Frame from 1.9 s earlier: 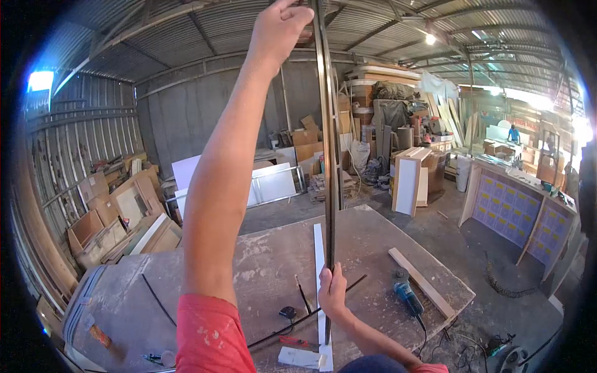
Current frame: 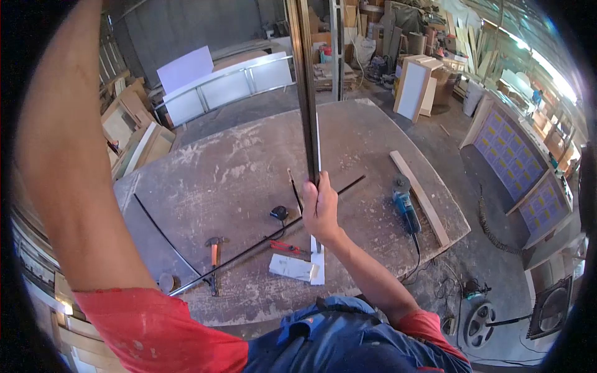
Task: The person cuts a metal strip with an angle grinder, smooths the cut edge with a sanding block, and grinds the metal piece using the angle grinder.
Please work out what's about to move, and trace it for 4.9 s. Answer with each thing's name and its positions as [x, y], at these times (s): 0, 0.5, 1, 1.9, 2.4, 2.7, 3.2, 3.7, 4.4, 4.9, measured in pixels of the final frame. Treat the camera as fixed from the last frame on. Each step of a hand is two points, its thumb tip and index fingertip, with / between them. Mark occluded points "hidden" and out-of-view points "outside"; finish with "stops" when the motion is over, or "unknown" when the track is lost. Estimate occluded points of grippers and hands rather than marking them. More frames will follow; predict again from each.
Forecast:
long gold metal strip: hidden hidden [339, 135] [374, 135] [324, 183] [336, 185] [370, 190] [379, 193] [357, 179] [357, 179]
short dark metal strip: hidden hidden [364, 105] [150, 215] [170, 231] [202, 221] stops
long black metal strip: [238, 257] [238, 257] [238, 257] [238, 257] [238, 257] [238, 257] [275, 224] [279, 219] [287, 250] [304, 267]

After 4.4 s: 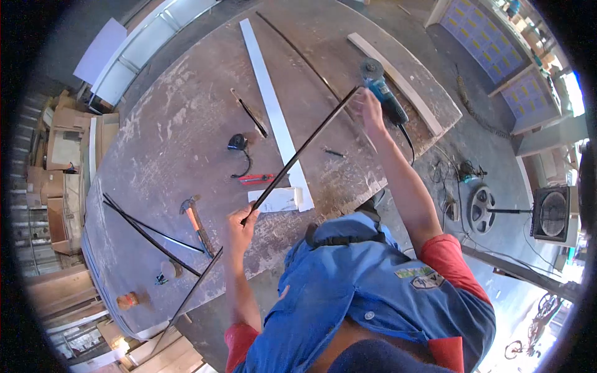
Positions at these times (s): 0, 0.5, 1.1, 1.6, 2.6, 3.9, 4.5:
long black metal strip: [243, 224] [273, 228] [369, 195] [380, 197] [386, 169] [461, 88] [435, 102]
blue angle grinder: [383, 93] [383, 93] [383, 93] [383, 93] hidden [382, 84] [450, 93]
left hand: [258, 208]/[254, 203] [289, 220]/[284, 211] [381, 189]/[375, 182] [400, 179]/[398, 170] [389, 165]/[384, 154] [460, 76]/[455, 79] [441, 87]/[438, 80]
right hand: [360, 90]/[355, 86] [363, 157]/[368, 153] [413, 145]/[411, 143] [427, 156]/[420, 153] [446, 143]/[442, 142] [377, 102]/[383, 99] [439, 103]/[440, 101]

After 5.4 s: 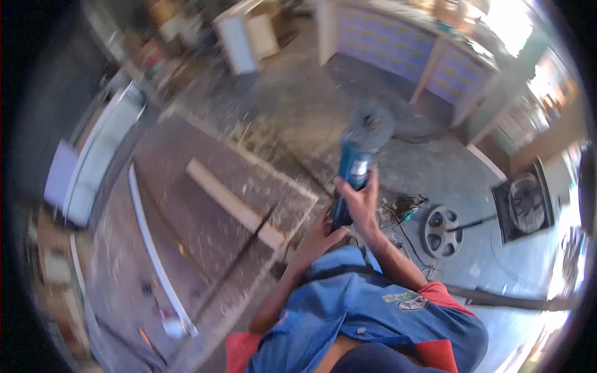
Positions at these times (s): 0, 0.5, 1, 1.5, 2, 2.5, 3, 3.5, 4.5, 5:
long black metal strip: [215, 292] [215, 292] [215, 292] [208, 283] [218, 265] [227, 257] [231, 224] [245, 218] [249, 218] [252, 215]
blue angle grinder: [355, 168] [365, 164] [361, 179] [366, 164] [359, 148] [356, 148] [352, 149] [344, 154] [348, 158] [350, 152]
pale wooden plank: [234, 204] [234, 204] [234, 204] [234, 204] [244, 182] [244, 176] stops
left hand: [341, 227]/[333, 202] [360, 217]/[360, 219] [346, 225]/[342, 222] [270, 221]/[254, 211] [282, 198]/[270, 194] [284, 190]/[281, 190] [283, 171]/[279, 173] [291, 169]/[287, 173] [298, 171]/[293, 173] [299, 169]/[291, 171]
right hand: [341, 177]/[356, 167] [372, 153]/[352, 163] [366, 162]/[365, 163] [365, 161]/[367, 164] [358, 146]/[362, 151] [355, 149]/[358, 152] [354, 145]/[355, 156] [350, 153]/[348, 168] [354, 156]/[353, 169] [357, 153]/[351, 165]

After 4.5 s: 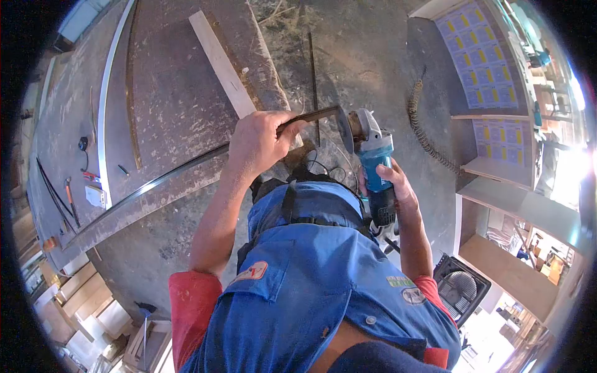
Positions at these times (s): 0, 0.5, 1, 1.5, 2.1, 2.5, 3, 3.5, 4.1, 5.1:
long black metal strip: [196, 161] [199, 162] [200, 160] [201, 156] [200, 154] [199, 156] [199, 155] [199, 154] [199, 153] [200, 148]
left hand: [304, 123]/[296, 117] [307, 126]/[295, 116] [309, 124]/[298, 113] [307, 118]/[297, 110] [306, 115]/[293, 116] [306, 119]/[290, 120] [305, 117]/[294, 118] [305, 117]/[293, 116] [305, 118]/[294, 111] [301, 115]/[294, 103]

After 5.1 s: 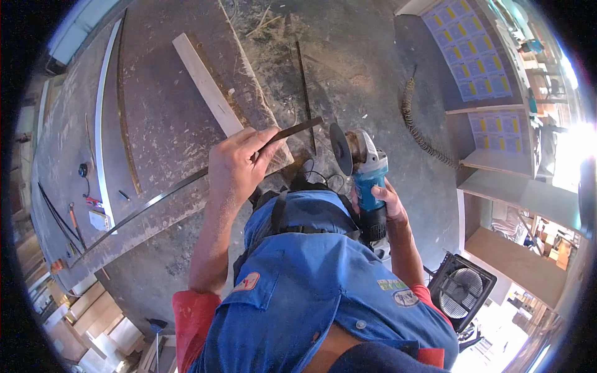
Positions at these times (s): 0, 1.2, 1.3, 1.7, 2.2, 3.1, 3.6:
blue angle grinder: [369, 180] [370, 172] [370, 172] [376, 165] stops
right hand: [375, 187]/[356, 177] [374, 181]/[357, 171] [374, 181]/[357, 172] [370, 185]/[368, 161] [357, 183]/[383, 155] [364, 186]/[386, 155] [363, 184]/[385, 156]

